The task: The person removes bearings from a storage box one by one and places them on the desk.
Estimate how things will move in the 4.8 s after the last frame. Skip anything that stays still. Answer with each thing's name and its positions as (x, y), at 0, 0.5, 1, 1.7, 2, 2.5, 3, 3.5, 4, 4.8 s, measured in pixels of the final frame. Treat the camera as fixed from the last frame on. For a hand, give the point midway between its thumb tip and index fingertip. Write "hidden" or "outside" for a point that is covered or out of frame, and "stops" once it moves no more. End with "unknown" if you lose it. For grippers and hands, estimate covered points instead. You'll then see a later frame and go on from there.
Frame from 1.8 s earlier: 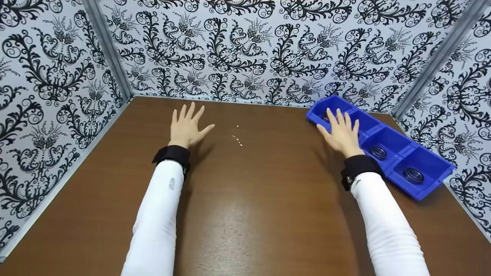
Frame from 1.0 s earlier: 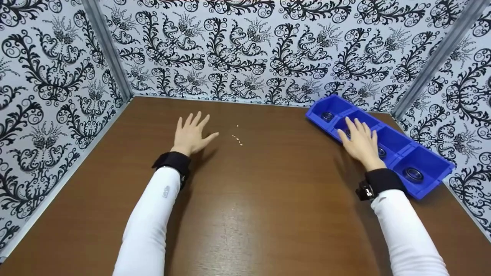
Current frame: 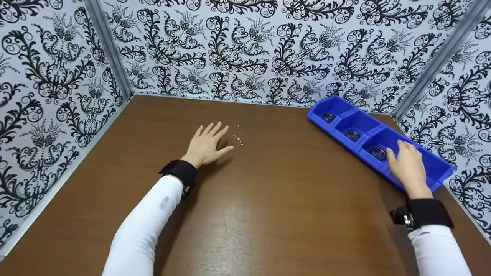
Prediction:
blue four-compartment storage box: (377, 144) (377, 144) (377, 144) (377, 144) (377, 144) (377, 144) (377, 144) (377, 145) (376, 145) (366, 145)
right hand: (397, 146) (421, 156) (441, 169) (441, 184) (441, 185) (443, 180) (443, 179) (443, 179) (443, 178) (436, 175)

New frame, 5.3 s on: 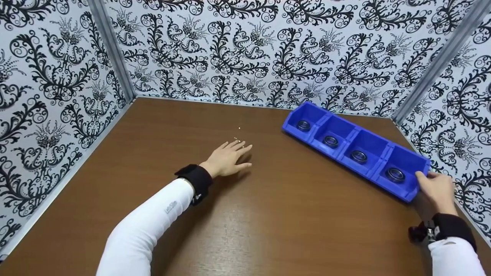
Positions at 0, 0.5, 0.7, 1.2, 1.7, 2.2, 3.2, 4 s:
blue four-compartment storage box: (354, 147) (346, 148) (342, 148) (331, 149) (323, 151) (316, 153) (313, 155) (309, 155)
right hand: (424, 175) (415, 172) (411, 171) (401, 168) (392, 166) (385, 166) (382, 166) (379, 166)

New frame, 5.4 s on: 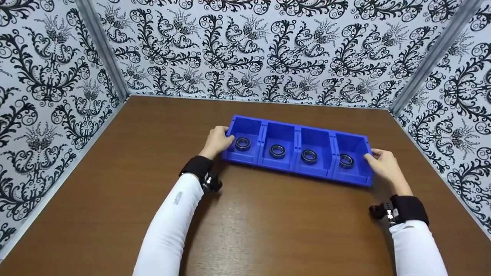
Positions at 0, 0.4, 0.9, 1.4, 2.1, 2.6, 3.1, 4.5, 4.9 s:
blue four-compartment storage box: (298, 150) (294, 149) (288, 149) (281, 148) (273, 146) (267, 144) (263, 144) (259, 144) (259, 144)
left hand: (235, 137) (231, 137) (224, 138) (217, 138) (210, 139) (204, 139) (199, 138) (194, 138) (195, 138)
right hand: (367, 155) (363, 153) (356, 151) (348, 147) (340, 144) (334, 143) (330, 143) (325, 145) (326, 150)

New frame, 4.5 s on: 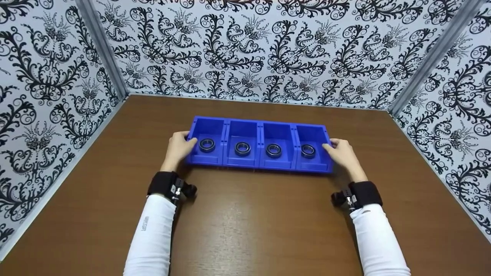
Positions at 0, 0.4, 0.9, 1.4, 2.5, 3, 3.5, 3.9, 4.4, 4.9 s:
right hand: (325, 145) (326, 151) (330, 148) (320, 147) (307, 148) (306, 151) stops

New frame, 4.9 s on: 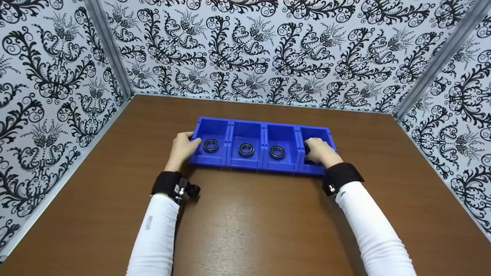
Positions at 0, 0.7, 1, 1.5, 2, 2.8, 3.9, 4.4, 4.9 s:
black and silver ball bearing: (308, 149) (307, 146) (308, 145) (309, 143) (310, 141) (312, 139) (313, 137) (315, 136) (317, 137)
right hand: (308, 156) (308, 153) (309, 152) (308, 150) (308, 147) (309, 144) (310, 141) stops

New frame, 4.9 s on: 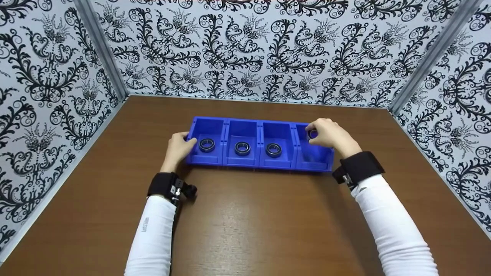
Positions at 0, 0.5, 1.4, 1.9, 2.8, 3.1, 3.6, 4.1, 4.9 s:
black and silver ball bearing: (313, 133) (314, 135) (316, 140) (318, 143) (320, 154) (321, 158) (321, 165) (322, 173) (320, 185)
right hand: (310, 138) (311, 138) (313, 143) (314, 148) (316, 160) (316, 163) (316, 170) (318, 180) (317, 192)

